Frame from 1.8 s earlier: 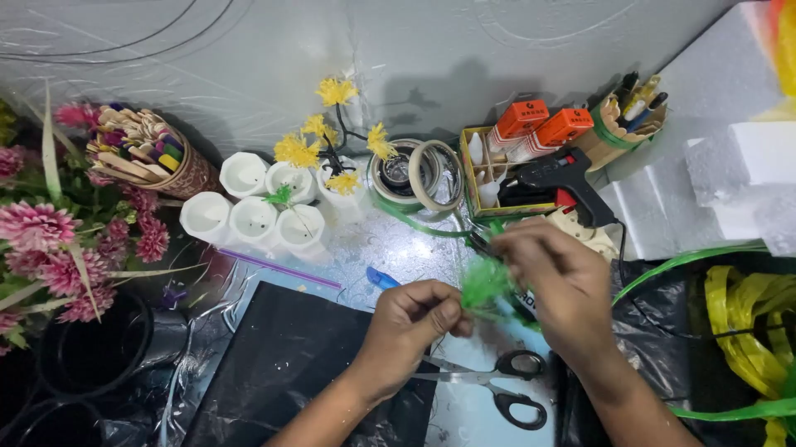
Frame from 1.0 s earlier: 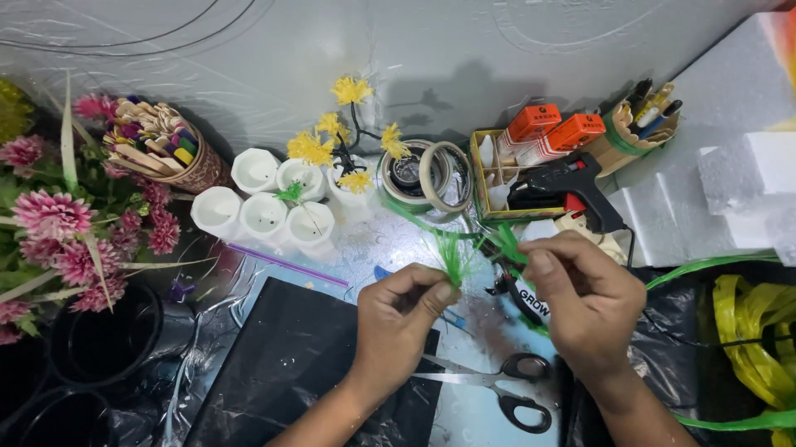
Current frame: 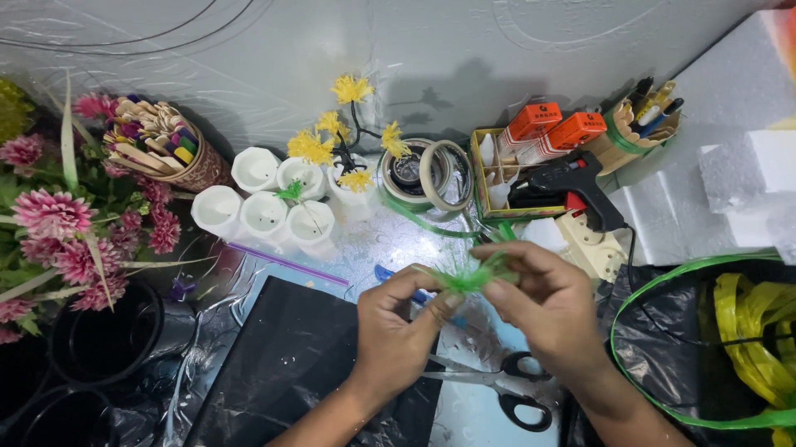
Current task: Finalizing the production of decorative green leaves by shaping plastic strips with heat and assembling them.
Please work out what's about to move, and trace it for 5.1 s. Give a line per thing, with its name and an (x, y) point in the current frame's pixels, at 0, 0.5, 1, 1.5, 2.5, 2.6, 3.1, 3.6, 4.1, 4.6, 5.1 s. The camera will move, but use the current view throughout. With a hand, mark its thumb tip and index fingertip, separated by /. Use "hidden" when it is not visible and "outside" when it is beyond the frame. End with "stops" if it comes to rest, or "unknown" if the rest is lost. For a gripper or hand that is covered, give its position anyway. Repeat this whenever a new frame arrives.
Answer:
green plastic tuft on a wire stem: (465, 279) (475, 285) (478, 300) (472, 296) (442, 273) (430, 272) (446, 248) (454, 245) (467, 229) (472, 226) (443, 262)
left hand: (460, 291)/(457, 295) (452, 288)/(453, 281) (448, 291)/(453, 288) (455, 289)/(458, 282) (445, 282)/(446, 275) (449, 285)/(450, 273) (414, 264)/(423, 246) (430, 268)/(431, 263) (401, 264)/(400, 228) (449, 289)/(450, 264) (445, 274)/(444, 265)
right hand: (482, 285)/(473, 254) (537, 259)/(513, 265) (544, 240)/(528, 249) (495, 316)/(490, 297) (467, 284)/(460, 264) (452, 298)/(449, 268) (477, 279)/(467, 276) (482, 275)/(474, 273) (485, 269)/(481, 271) (492, 267)/(487, 264) (467, 282)/(462, 282)

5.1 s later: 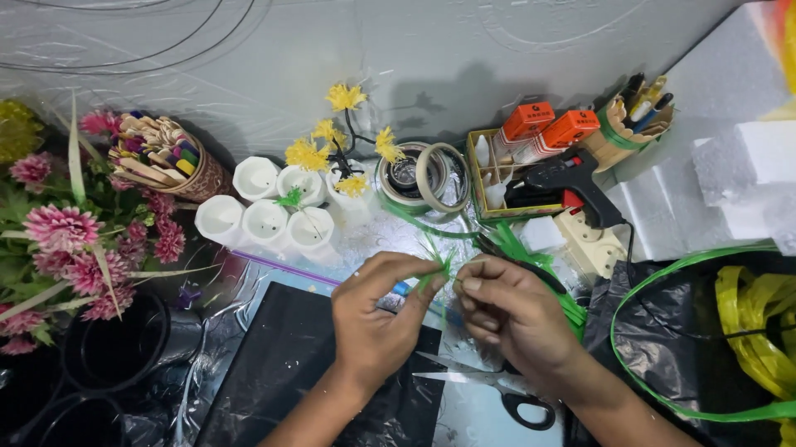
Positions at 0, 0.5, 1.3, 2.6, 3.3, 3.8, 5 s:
green plastic tuft on a wire stem: (439, 266) (433, 277) (460, 291) (461, 298) (460, 305) (466, 310) (454, 300)
left hand: (441, 278)/(439, 268) (431, 276)/(432, 263) (446, 286)/(445, 277) (437, 283)/(437, 276) (451, 289)/(444, 285) stops

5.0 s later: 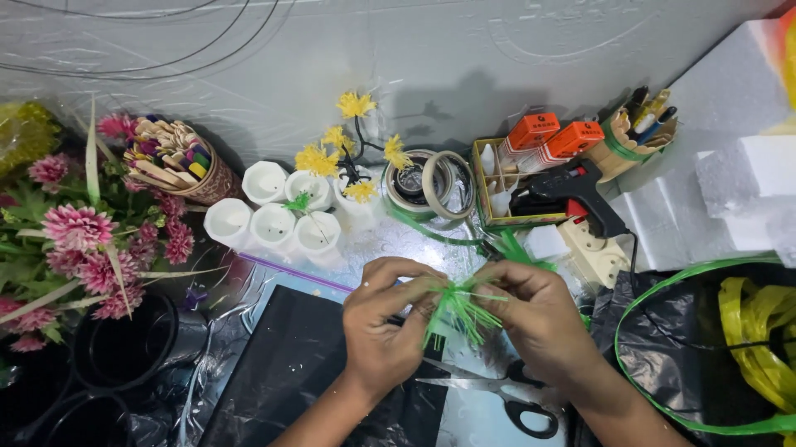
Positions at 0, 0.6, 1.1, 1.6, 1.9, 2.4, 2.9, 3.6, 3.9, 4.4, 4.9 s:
green plastic tuft on a wire stem: (459, 304) (462, 296) (464, 294) (488, 321) (491, 283) (382, 207) (414, 221) (413, 219) (410, 212) (399, 212) (403, 213)
white GROW lighter: hidden hidden hidden hidden hidden (538, 311) (538, 311) (520, 296) (522, 294) (569, 253) (529, 262)
left hand: (434, 289)/(449, 287) (447, 290)/(450, 287) (443, 289)/(447, 282) (474, 313)/(477, 307) (459, 294)/(468, 285) (366, 235)/(368, 223) (388, 248)/(389, 235) (384, 248)/(388, 236) (384, 248)/(390, 235) (379, 245)/(381, 235) (411, 261)/(407, 247)
right hand: (475, 293)/(471, 284) (487, 286)/(485, 283) (509, 269)/(494, 281) (492, 284)/(491, 278) (529, 253)/(516, 245) (450, 335)/(445, 312) (548, 242)/(544, 233) (525, 306)/(532, 294) (524, 307)/(535, 292) (568, 266)/(565, 238) (534, 232)/(514, 283)

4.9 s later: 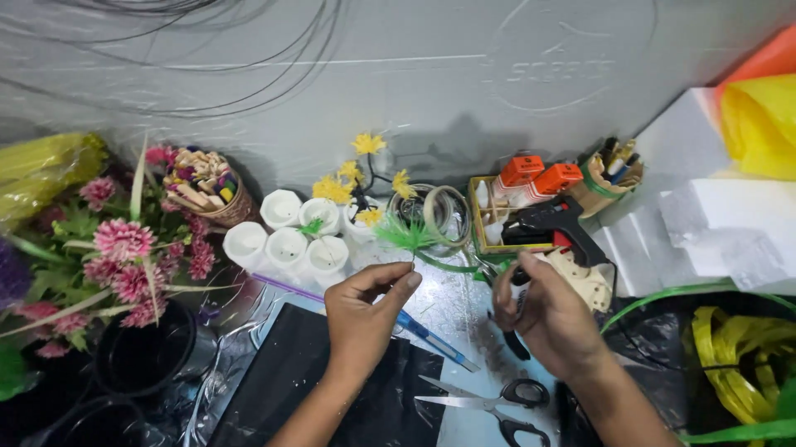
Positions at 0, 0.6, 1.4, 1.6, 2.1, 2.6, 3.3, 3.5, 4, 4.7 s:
green plastic tuft on a wire stem: (409, 235) (438, 245) (431, 241) (426, 238) (427, 240) (429, 243) (437, 250) (440, 257) (447, 257) (435, 274)
white GROW lighter: (520, 281) (492, 286) (502, 280) (496, 288) (491, 280) (502, 284) (490, 303) (507, 295) (503, 295) (510, 295)
left hand: (416, 277)/(411, 266) (440, 293)/(431, 288) (435, 287)/(425, 281) (430, 284)/(421, 278) (434, 288)/(428, 280) (431, 286)/(425, 278) (432, 288)/(428, 283) (432, 288)/(428, 282) (439, 292)/(440, 289) (429, 293)/(437, 291)
right hand: (524, 254)/(507, 298) (499, 270)/(481, 298) (514, 257)/(481, 267) (491, 273)/(471, 262) (498, 272)/(465, 279) (507, 265)/(497, 265) (497, 282)/(480, 306) (511, 268)/(498, 301) (508, 267)/(490, 308) (513, 262)/(496, 303)

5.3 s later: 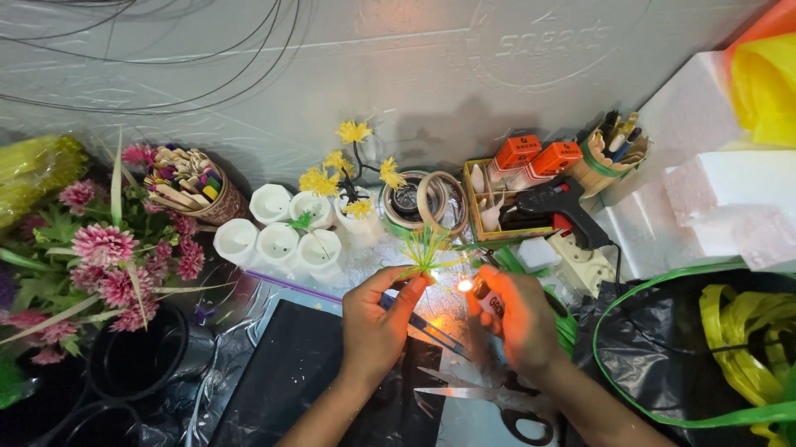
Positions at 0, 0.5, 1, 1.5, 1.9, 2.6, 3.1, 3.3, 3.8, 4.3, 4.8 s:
green plastic tuft on a wire stem: (427, 257) (425, 260) (416, 254) (417, 260) (417, 266) (443, 279) (448, 267) (453, 266) (460, 264) (447, 256) (454, 256)
white GROW lighter: (491, 300) (498, 295) (487, 301) (504, 289) (514, 288) (505, 287) (524, 279) (525, 281) (510, 277) (507, 287) (531, 271)
left hand: (423, 281)/(429, 277) (423, 280)/(431, 278) (418, 277)/(428, 278) (424, 281)/(434, 282) (427, 283)/(435, 284) (437, 295)/(436, 284) (418, 279)/(425, 273) (411, 274)/(420, 270) (411, 273)/(422, 270) (400, 269)/(411, 265) (407, 274)/(418, 269)
right hand: (487, 275)/(476, 310) (497, 270)/(484, 309) (483, 282)/(470, 317) (517, 254)/(488, 304) (516, 252)/(500, 298) (504, 257)/(497, 300) (517, 246)/(513, 296) (514, 268)/(491, 275) (509, 249)/(489, 275) (506, 256)/(510, 309) (529, 237)/(525, 266)

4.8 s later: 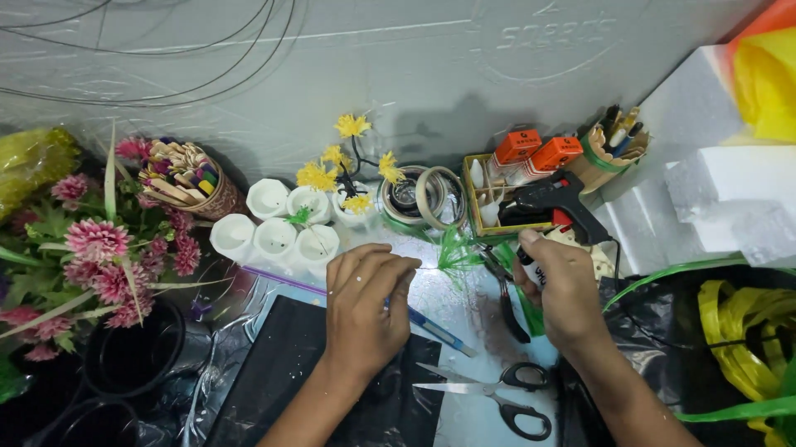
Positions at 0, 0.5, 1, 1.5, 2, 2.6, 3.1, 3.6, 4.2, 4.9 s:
green plastic tuft on a wire stem: (454, 253) (450, 251) (446, 248) (443, 242) (441, 242) (435, 234) (438, 235) (444, 238) (448, 249) (447, 251)
white GROW lighter: (531, 268) (515, 278) (506, 284) (488, 294) (496, 283) (480, 298) (507, 270) (527, 265) (519, 272) (510, 275)
left hand: (406, 271)/(417, 266) (408, 270)/(415, 266) (406, 267)/(414, 263) (406, 269)/(414, 261) (403, 268)/(412, 261) (400, 269)/(410, 259) (404, 268)/(410, 260) (405, 267)/(410, 258) (420, 278)/(427, 269) (419, 279)/(426, 270)
right hand: (529, 233)/(525, 262) (515, 256)/(489, 262) (502, 253)/(494, 291) (484, 263)/(472, 296) (496, 251)/(488, 295) (475, 273)/(462, 297) (509, 235)/(495, 276) (541, 226)/(504, 262) (521, 235)/(502, 275) (512, 235)/(491, 280)

